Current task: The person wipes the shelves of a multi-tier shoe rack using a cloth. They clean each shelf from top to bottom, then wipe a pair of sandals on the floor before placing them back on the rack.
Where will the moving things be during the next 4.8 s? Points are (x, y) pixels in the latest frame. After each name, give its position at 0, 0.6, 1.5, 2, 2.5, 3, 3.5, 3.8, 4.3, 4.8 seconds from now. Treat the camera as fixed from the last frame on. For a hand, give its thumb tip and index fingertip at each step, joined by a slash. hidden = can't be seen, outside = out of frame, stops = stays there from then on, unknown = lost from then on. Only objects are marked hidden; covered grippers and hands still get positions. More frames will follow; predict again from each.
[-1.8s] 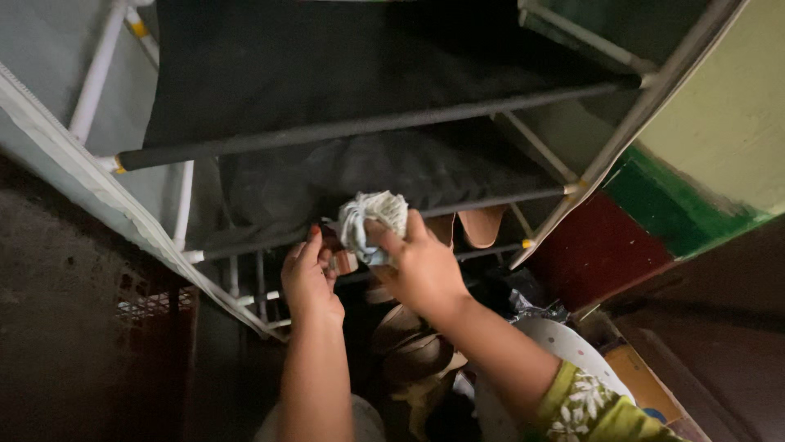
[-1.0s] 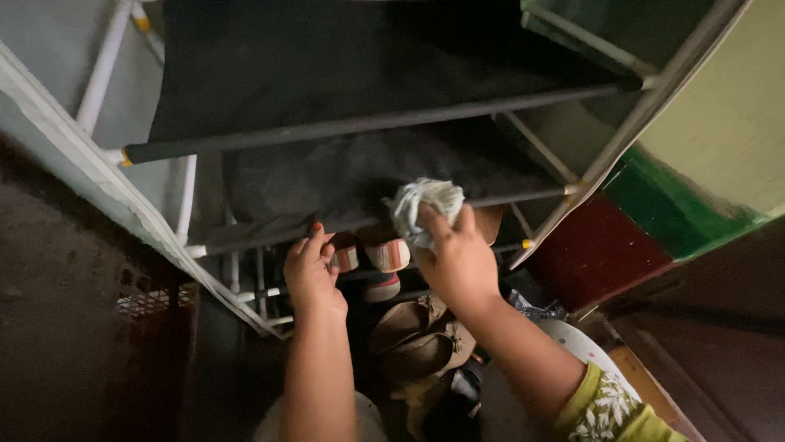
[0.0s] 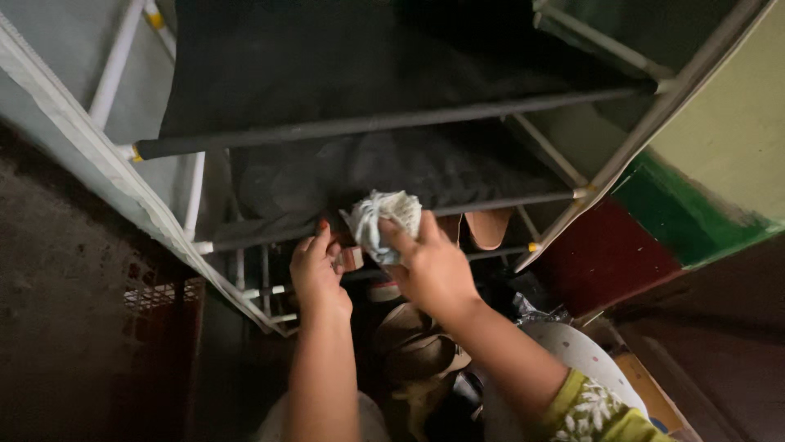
crumpled pale blue-white cloth: (385, 222) (388, 223) (448, 207) (431, 209) (416, 220) (457, 203) (481, 209) (436, 206) (509, 193) (468, 209)
left hand: (321, 224)/(328, 232) (321, 224)/(327, 231) (324, 221)/(335, 227) (323, 221)/(335, 228) (321, 222)/(332, 229) (321, 222)/(334, 228) (320, 221)/(335, 227) (321, 222)/(332, 226) (320, 221)/(329, 225) (347, 208)/(348, 210)
right hand: (393, 267)/(381, 219) (395, 270)/(384, 217) (441, 244)/(446, 201) (430, 248)/(428, 204) (417, 262)/(414, 214) (455, 242)/(452, 196) (468, 232)/(476, 195) (442, 253)/(432, 203) (496, 227)/(505, 182) (461, 241)/(462, 193)

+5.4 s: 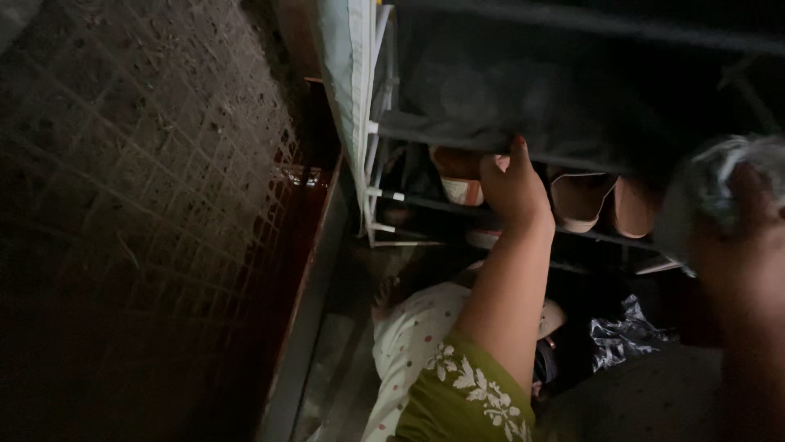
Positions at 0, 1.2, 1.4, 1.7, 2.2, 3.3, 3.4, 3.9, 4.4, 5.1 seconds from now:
crumpled pale blue-white cloth: (721, 190) (739, 221) (758, 226) (648, 203) (720, 218) (698, 212) (705, 215) (681, 206) (730, 216) (722, 214)
left hand: (516, 135)/(515, 146) (489, 161)/(485, 173) (488, 163)/(484, 170) (487, 166)/(483, 170) (487, 165)/(482, 172) (491, 163)/(489, 170) (491, 163)/(488, 171) (495, 161)/(493, 169) stops
right hand: (702, 202)/(725, 185) (714, 242)/(746, 199) (731, 241)/(771, 202) (633, 239)/(658, 187) (692, 237)/(730, 195) (682, 240)/(716, 193) (686, 237)/(720, 192) (663, 232)/(697, 185) (703, 232)/(744, 192) (697, 233)/(735, 189)

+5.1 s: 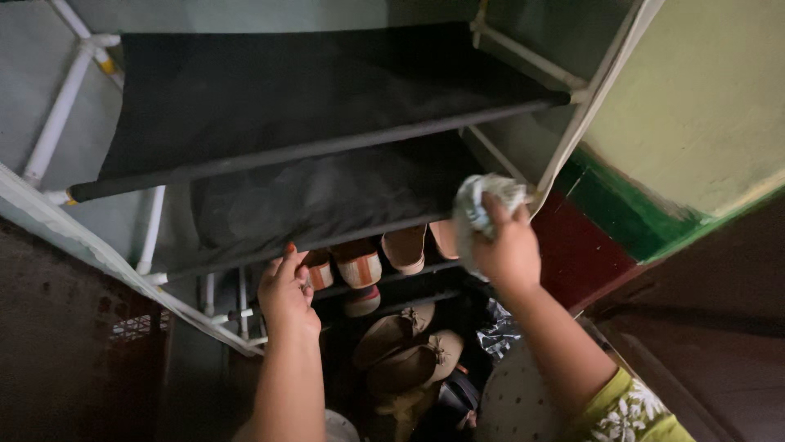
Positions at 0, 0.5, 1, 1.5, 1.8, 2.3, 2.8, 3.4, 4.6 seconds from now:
crumpled pale blue-white cloth: (487, 215) (503, 211) (511, 209) (480, 216) (495, 213) (503, 207) (447, 218) (432, 226) (502, 208)
right hand: (480, 236)/(485, 193) (496, 228)/(502, 188) (503, 223)/(512, 184) (474, 236)/(483, 194) (485, 232)/(497, 190) (496, 224)/(504, 185) (445, 246)/(443, 202) (435, 255)/(434, 210) (492, 225)/(501, 187)

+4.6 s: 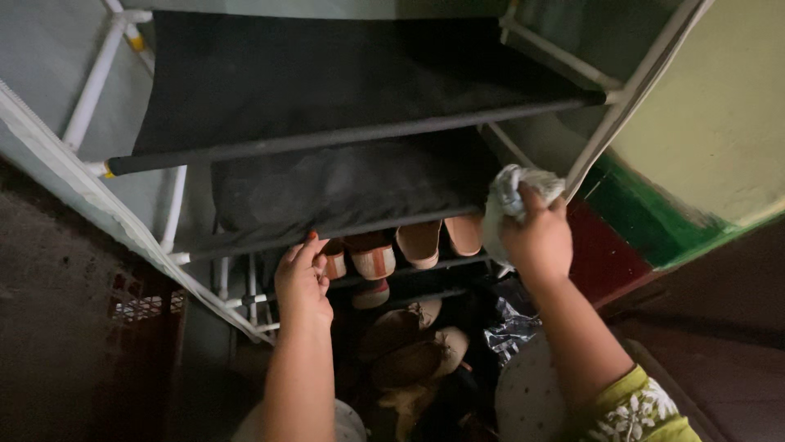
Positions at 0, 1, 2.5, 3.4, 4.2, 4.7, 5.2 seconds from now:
crumpled pale blue-white cloth: (520, 205) (439, 225) (432, 224) (478, 215) (498, 212) (444, 223) (479, 215)
right hand: (509, 221)/(521, 184) (441, 257)/(442, 211) (431, 256)/(432, 210) (478, 240)/(479, 195) (491, 233)/(497, 189) (443, 252)/(443, 208) (475, 242)/(478, 197)

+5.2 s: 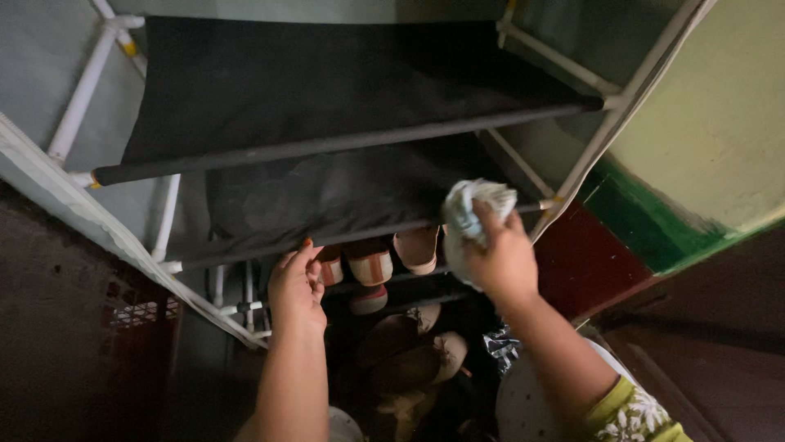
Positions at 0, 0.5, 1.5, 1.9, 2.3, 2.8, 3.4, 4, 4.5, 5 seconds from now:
crumpled pale blue-white cloth: (476, 220) (512, 210) (460, 222) (494, 210) (453, 225) (528, 209) (537, 210) (516, 215) (516, 215) (519, 209)
right hand: (471, 248)/(475, 201) (502, 226)/(513, 188) (457, 252)/(454, 206) (489, 229)/(497, 190) (446, 252)/(451, 208) (519, 218)/(532, 186) (528, 224)/(545, 190) (505, 229)/(518, 192) (503, 231)/(519, 191) (511, 226)/(524, 189)

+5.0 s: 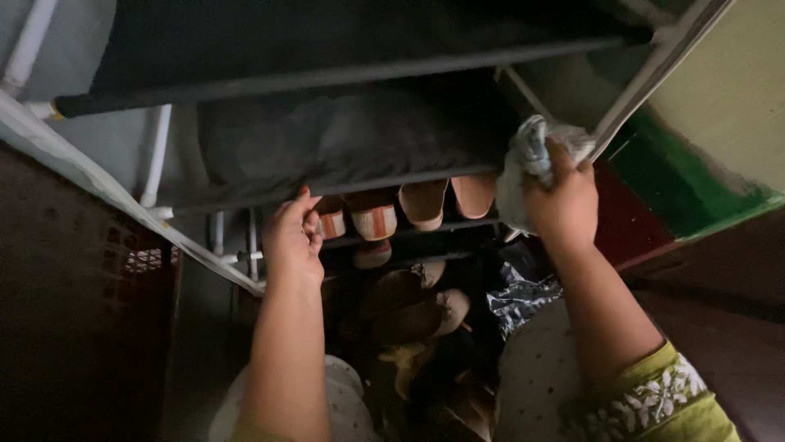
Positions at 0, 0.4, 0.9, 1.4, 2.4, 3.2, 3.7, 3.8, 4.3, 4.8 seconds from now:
crumpled pale blue-white cloth: (540, 162) (537, 155) (502, 170) (492, 179) (529, 165) (482, 184) (505, 175) (478, 186) (511, 173) (525, 164)
right hand: (529, 180)/(548, 140) (524, 180)/(544, 136) (495, 194)/(508, 146) (479, 203)/(489, 156) (517, 181)/(535, 139) (478, 205)/(486, 161) (489, 195)/(510, 151) (470, 205)/(482, 160) (495, 190)/(514, 148) (512, 184)/(531, 138)

